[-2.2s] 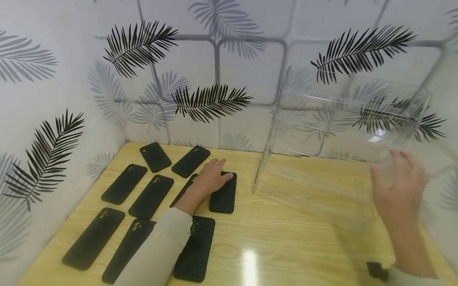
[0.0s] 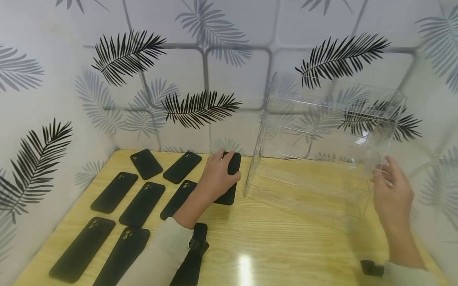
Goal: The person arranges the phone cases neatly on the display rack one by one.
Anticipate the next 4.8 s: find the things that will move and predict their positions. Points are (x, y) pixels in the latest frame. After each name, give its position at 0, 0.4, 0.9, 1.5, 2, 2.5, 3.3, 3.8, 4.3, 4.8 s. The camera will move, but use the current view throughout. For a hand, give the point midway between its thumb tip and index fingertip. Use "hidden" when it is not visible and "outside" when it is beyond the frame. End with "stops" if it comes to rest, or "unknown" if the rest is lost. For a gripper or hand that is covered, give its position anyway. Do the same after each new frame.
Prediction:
black phone case: (228, 178) (246, 155) (298, 126) (345, 105) (364, 104) (362, 110) (359, 112) (355, 111) stops
left hand: (237, 160) (254, 139) (301, 111) (347, 93) (366, 92) (364, 98) (356, 103) (317, 119) (271, 137) (230, 156)

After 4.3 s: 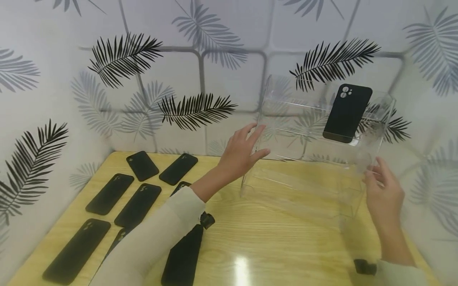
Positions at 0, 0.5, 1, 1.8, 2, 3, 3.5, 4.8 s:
black phone case: (178, 195) (178, 195) (178, 195) (180, 206) (180, 206) (198, 187) (229, 169) (313, 105)
left hand: (265, 139) (225, 158) (203, 175) (200, 186) (201, 187) (217, 168) (244, 152) (319, 89)

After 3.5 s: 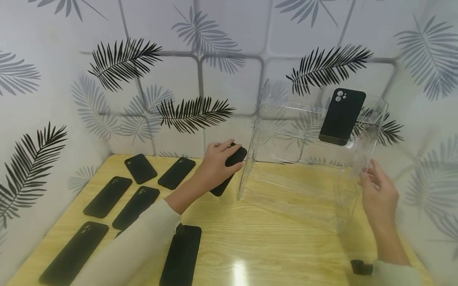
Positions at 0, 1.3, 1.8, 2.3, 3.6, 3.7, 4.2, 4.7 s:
black phone case: (227, 171) (308, 108) (315, 97) (315, 104) (314, 112) stops
left hand: (242, 155) (315, 93) (322, 83) (321, 89) (318, 97) (313, 98) (283, 114) (247, 150)

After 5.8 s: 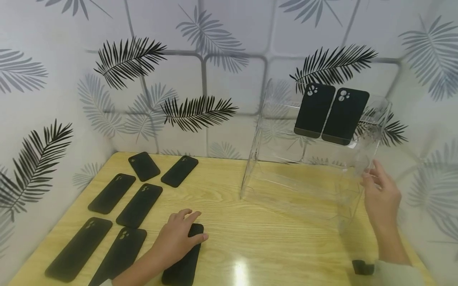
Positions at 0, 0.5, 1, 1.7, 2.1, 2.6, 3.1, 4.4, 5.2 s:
black phone case: (183, 256) (184, 255) (186, 254) (199, 230) (212, 200) (235, 173) (249, 147) (288, 95) (289, 95)
left hand: (209, 217) (206, 228) (207, 227) (216, 202) (226, 177) (245, 155) (258, 132) (296, 83) (299, 83)

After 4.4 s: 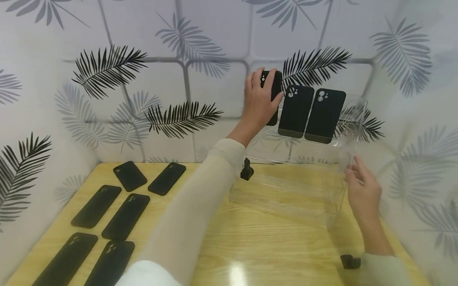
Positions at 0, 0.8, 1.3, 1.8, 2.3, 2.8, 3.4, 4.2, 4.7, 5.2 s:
black phone case: (269, 98) (271, 97) (270, 107) stops
black phone case: (167, 179) (167, 179) (167, 179) (167, 179) (167, 179) (167, 179) (167, 179) (168, 179) (176, 175) (189, 170)
left hand: (277, 86) (279, 85) (278, 95) (277, 93) (256, 111) (213, 141) (187, 161) (188, 166) (193, 160) (205, 154)

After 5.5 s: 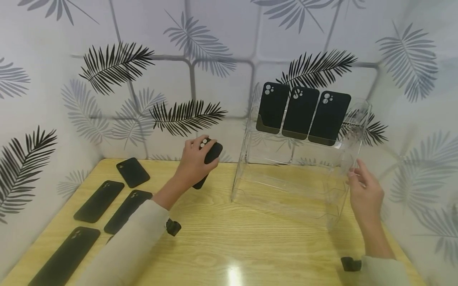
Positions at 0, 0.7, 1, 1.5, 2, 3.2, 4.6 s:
black phone case: (205, 164) (252, 157) (275, 154) (305, 144) (326, 138) (324, 145) (320, 144)
left hand: (219, 149) (264, 141) (286, 138) (314, 129) (330, 123) (331, 128) (251, 161)

